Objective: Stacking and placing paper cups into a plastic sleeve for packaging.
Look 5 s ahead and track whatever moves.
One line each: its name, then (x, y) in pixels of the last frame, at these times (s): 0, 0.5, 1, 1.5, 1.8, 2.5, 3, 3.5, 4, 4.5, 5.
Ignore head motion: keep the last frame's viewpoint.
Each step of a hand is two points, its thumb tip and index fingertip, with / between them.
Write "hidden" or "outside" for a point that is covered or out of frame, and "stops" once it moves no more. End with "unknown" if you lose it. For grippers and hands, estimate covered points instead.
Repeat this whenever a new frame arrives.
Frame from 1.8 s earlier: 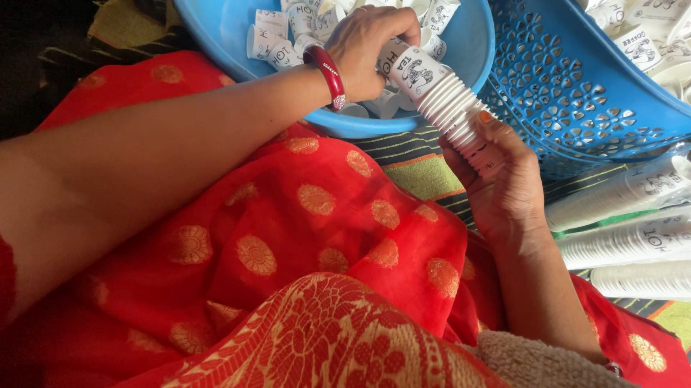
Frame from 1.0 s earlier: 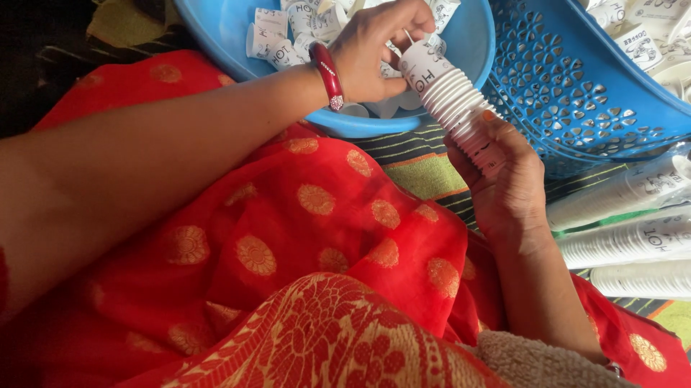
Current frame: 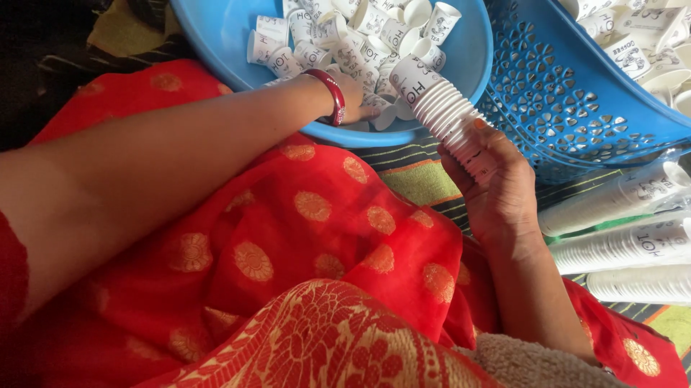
stack of white paper cups: (445, 114) (443, 114) (443, 114) (443, 115) (441, 114) (440, 113) (440, 114) (440, 113) (441, 115) (428, 111) (404, 132)
white printed paper cup: hidden hidden hidden (400, 58) (405, 73) (404, 77) (401, 79) (400, 80) (405, 82) hidden hidden
white printed paper cup: hidden hidden hidden hidden hidden hidden hidden (367, 31) (382, 49) (395, 58) (387, 94)
left hand: (378, 116)/(346, 106) (362, 124)/(343, 110) (375, 115)/(342, 88) (416, 59)/(387, 54) (407, 25)/(392, 56) (346, 134)/(346, 109) (361, 102)/(357, 52) (351, 10)/(377, 43) (371, 33)/(388, 61) (387, 53)/(402, 67) (381, 4)/(396, 59)
right hand: (487, 129)/(471, 123) (486, 127)/(471, 121) (484, 128)/(470, 121) (487, 128)/(472, 121) (485, 128)/(470, 125) (485, 129)/(471, 122) (484, 129)/(469, 123) (484, 129)/(469, 124) (486, 127)/(469, 122) (447, 153)/(444, 141) (405, 196)/(411, 150)

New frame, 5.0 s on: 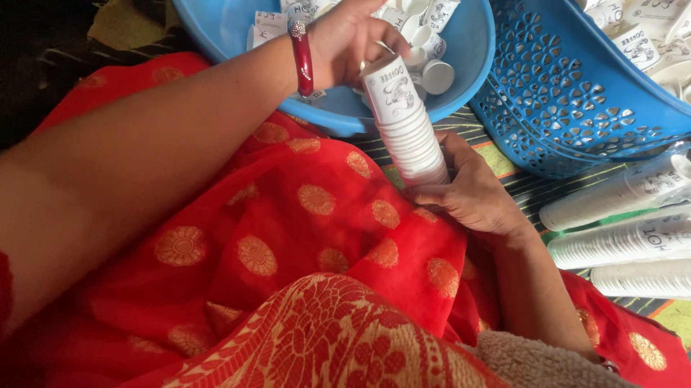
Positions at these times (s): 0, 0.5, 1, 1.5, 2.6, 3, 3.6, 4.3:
stack of white paper cups: (408, 127) (405, 128) (409, 125) (416, 125) (427, 126) (424, 121) stops
white printed paper cup: hidden hidden hidden (364, 35) (409, 54) (411, 66) stops
left hand: outside/(400, 52) (336, 99)/(319, 74) (343, 103)/(334, 88) (377, 21)/(383, 24) (393, 64)/(422, 29) (397, 41)/(420, 41) (331, 89)/(311, 68) (328, 107)/(313, 82)
right hand: (408, 192)/(414, 145) (408, 192)/(414, 147) (408, 192)/(418, 146) (410, 189)/(423, 148) (416, 182)/(430, 141) stops

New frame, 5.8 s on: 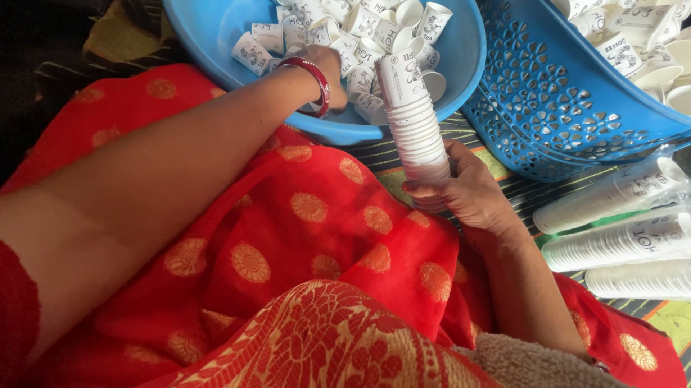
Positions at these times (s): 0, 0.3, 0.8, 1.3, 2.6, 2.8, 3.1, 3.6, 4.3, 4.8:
stack of white paper cups: (415, 129) (415, 128) (417, 129) (426, 127) (457, 166) stops
clear plastic sleeve: hidden hidden hidden hidden hidden hidden hidden hidden (4, 163) (207, 127)
white printed paper cup: hidden (357, 49) (394, 33) (423, 85) (464, 137) (463, 137) (466, 139) (462, 139) (468, 138) hidden
left hand: (333, 107)/(321, 90) (368, 31)/(359, 34) (389, 20)/(396, 14) (424, 91)/(439, 50) (236, 124)/(195, 106) (127, 89)/(92, 73) (127, 29)/(105, 19) (197, 53)/(183, 51) (276, 86)/(273, 93) unknown
right hand: (408, 187)/(421, 149) (411, 186)/(423, 147) (411, 188)/(424, 149) (410, 194)/(426, 155) (438, 148)/(460, 114) (436, 149)/(458, 116) (440, 149)/(463, 118) (437, 149)/(458, 118) (437, 151)/(467, 118) (471, 117)/(509, 100)

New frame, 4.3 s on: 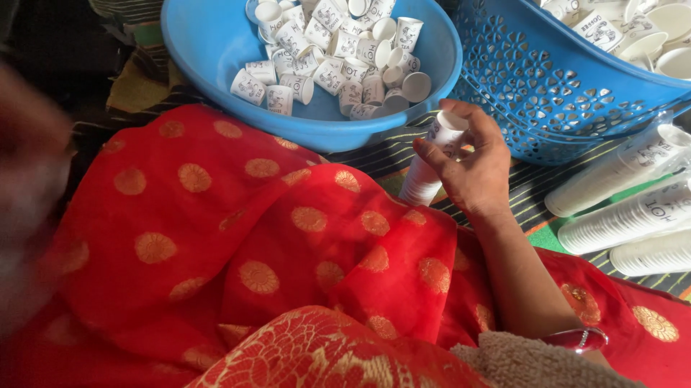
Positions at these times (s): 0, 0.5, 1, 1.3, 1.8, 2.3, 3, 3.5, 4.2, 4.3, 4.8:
stack of white paper cups: (433, 158) (418, 164) stops
clear plastic sleeve: (27, 221) (187, 162) (385, 90) (528, 37) (508, 34) (445, 39) (490, 43) (472, 32) (485, 47) (491, 45) (468, 45)
right hand: (418, 145)/(443, 109) (440, 109)/(478, 85) (628, 77)/(563, 48) (608, 72)/(539, 54) (617, 92)/(653, 80) (645, 93)/(587, 94) (658, 57)/(581, 62) (575, 85)/(577, 71) (610, 87)/(634, 79) (609, 83)/(617, 72) (557, 91)/(558, 108)

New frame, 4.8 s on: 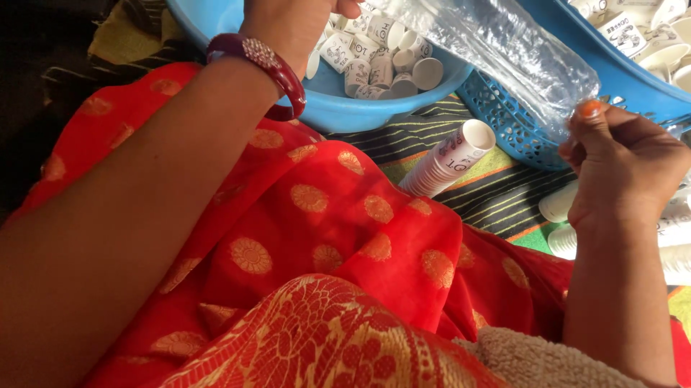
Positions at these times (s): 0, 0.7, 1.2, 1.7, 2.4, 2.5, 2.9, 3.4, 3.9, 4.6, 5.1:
clear plastic sleeve: (499, 48) (545, 69) (645, 76) (631, 160) (593, 138) (590, 151) (590, 183) (586, 179) (566, 162) (548, 94) (505, 110)
left hand: outside/(349, 9) (383, 29)/(399, 32) (536, 78)/(565, 84) (533, 99)/(546, 109) (469, 114)/(463, 126) (466, 114)/(459, 126) (456, 117)/(451, 131) (453, 112)/(444, 133) (432, 129)/(425, 148) (403, 166)/(404, 170) (394, 188)/(395, 191)
right hand: (580, 103)/(578, 120) outside/(663, 121) (636, 92)/(575, 95) (601, 98)/(545, 100) (510, 129)/(503, 135) (505, 135)/(501, 133) (516, 140)/(499, 130) (502, 129)/(498, 112) (460, 160)/(461, 140) (441, 175)/(437, 165) (420, 201)/(419, 193)

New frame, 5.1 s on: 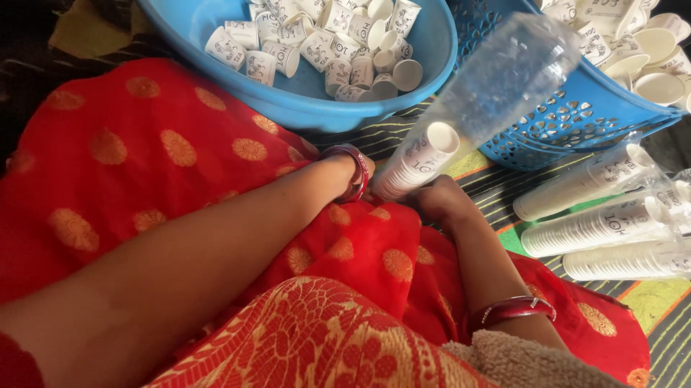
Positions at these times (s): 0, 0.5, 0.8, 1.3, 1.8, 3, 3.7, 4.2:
stack of white paper cups: (417, 163) (417, 163) (415, 164) (420, 161) (429, 155) (413, 99) (546, 159) (439, 156)
clear plastic sleeve: (480, 106) (466, 127) (465, 121) (441, 139) (430, 145) (401, 84) (538, 156) (430, 148)
left hand: (372, 181)/(374, 184) (366, 174)/(359, 167) (386, 180)/(374, 162) (405, 203)/(403, 166) (425, 183)/(423, 120) (431, 160)/(428, 140) (524, 184)/(545, 100) (455, 131)/(453, 121)
right hand: (399, 194)/(397, 186) (385, 195)/(385, 184) (390, 199)/(388, 182) (405, 204)/(406, 159) (386, 202)/(386, 172) (433, 152)/(447, 116) (596, 143)/(585, 125) (460, 156)/(472, 108)

